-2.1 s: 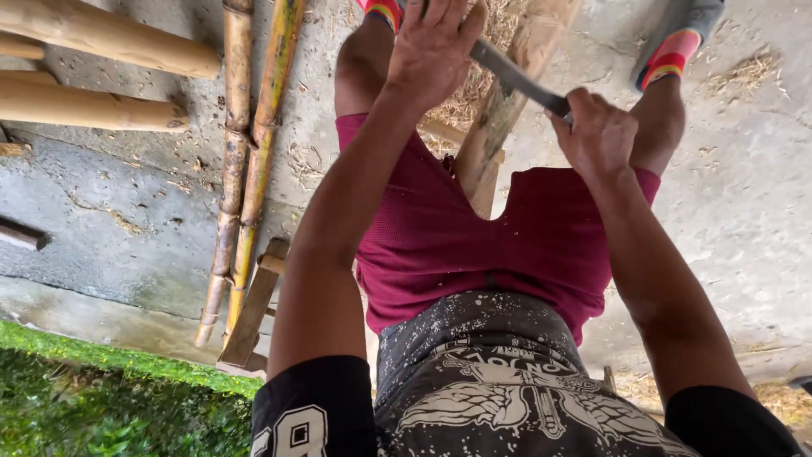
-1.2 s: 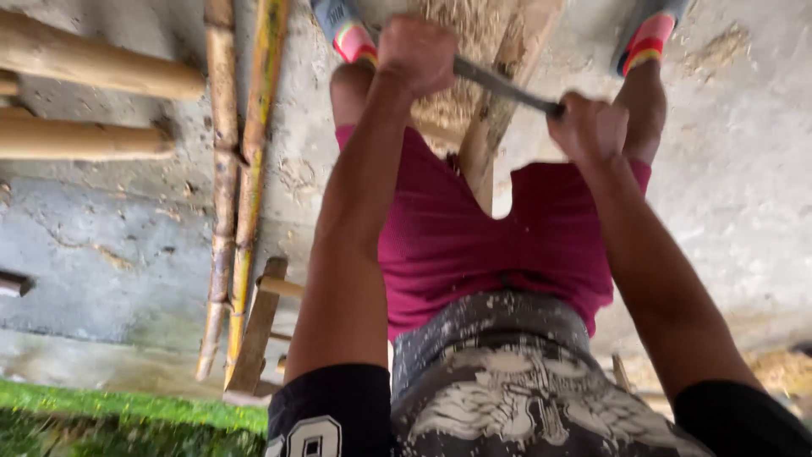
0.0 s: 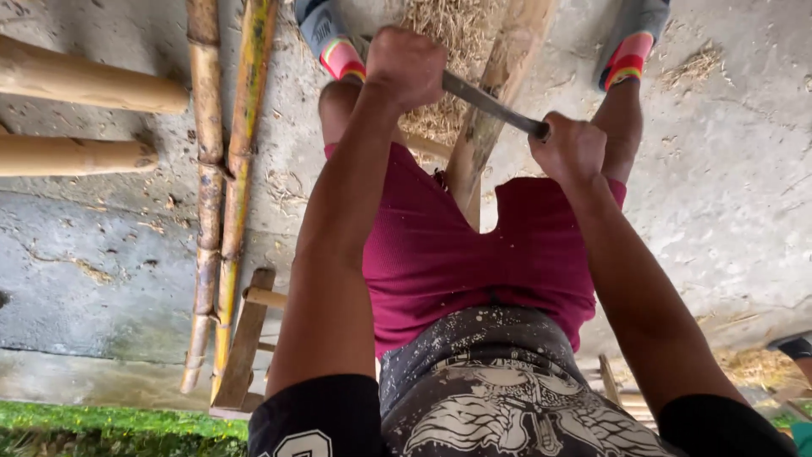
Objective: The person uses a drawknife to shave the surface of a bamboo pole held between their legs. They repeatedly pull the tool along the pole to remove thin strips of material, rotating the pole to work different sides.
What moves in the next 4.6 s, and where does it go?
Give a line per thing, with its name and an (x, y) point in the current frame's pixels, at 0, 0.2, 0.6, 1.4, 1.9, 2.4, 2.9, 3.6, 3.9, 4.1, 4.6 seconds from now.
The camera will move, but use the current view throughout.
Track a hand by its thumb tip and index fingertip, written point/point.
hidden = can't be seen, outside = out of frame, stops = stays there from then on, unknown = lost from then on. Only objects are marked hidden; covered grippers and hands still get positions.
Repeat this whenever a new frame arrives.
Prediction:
dark metal drawknife blade: (488, 104) (495, 86) (495, 72) (512, 44) (492, 91) (509, 35) (493, 95) (494, 100) (494, 81) (496, 128) (490, 108)
left hand: (428, 77)/(419, 73) (428, 68)/(418, 68) (430, 57)/(428, 50) (437, 65)/(430, 61) (440, 55)/(431, 55) unknown
right hand: (536, 124)/(549, 123) (543, 110)/(558, 106) (541, 105)/(557, 101) (558, 84)/(568, 91) (533, 110)/(543, 117) (583, 56)/(590, 63) (547, 118)/(562, 125) (552, 126)/(567, 119) (560, 115)/(579, 109) (549, 141)/(564, 137) (541, 134)/(555, 138)

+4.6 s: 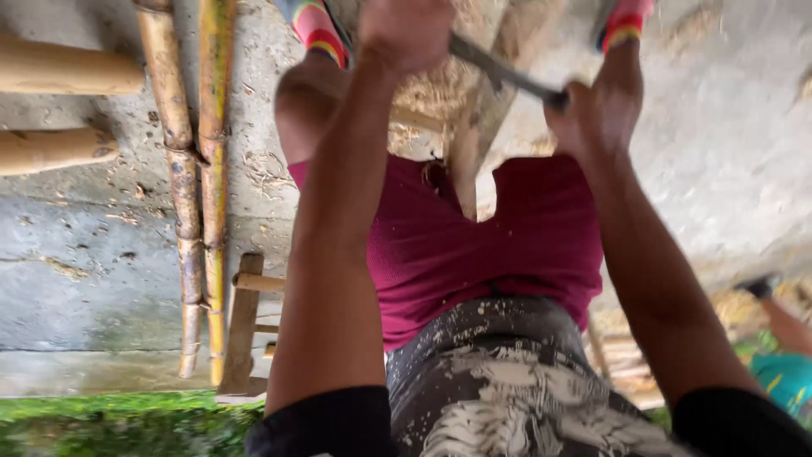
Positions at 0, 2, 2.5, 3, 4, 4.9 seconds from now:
dark metal drawknife blade: (502, 72) (500, 37) (502, 54) (503, 47) (496, 86) (499, 41)
left hand: (431, 54)/(426, 51) (432, 33)/(414, 13) unknown
right hand: (556, 101)/(570, 104) (547, 67)/(578, 66) (524, 85)/(547, 103) (528, 82)/(550, 100) (516, 109)/(536, 120) (534, 78)/(559, 91)

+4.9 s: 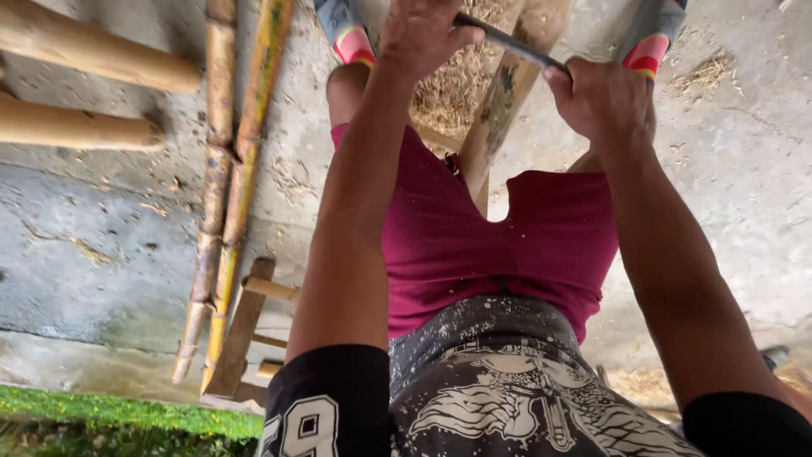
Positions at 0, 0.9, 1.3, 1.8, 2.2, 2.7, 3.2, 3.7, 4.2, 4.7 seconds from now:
dark metal drawknife blade: (515, 46) (515, 64) (518, 54) (515, 47) (518, 87) (519, 57) (531, 65) (535, 60) (534, 63) (545, 64)
left hand: (487, 41)/(457, 21) (485, 51)/(456, 32) (481, 50)/(451, 35) (479, 47)/(449, 38) (454, 65)/(448, 62) (461, 22)/(437, 44) (464, 27)/(448, 44) (464, 7)/(451, 33) (468, 14)/(451, 37) (475, 33)/(464, 46)
right hand: (546, 81)/(571, 98) (544, 89)/(570, 106) (545, 79)/(573, 98) (544, 89)/(573, 111) (565, 108)/(592, 115) (602, 78)/(616, 76) (618, 81)/(626, 72) (603, 88)/(620, 92) (629, 74)/(636, 83) (668, 55)/(666, 64)

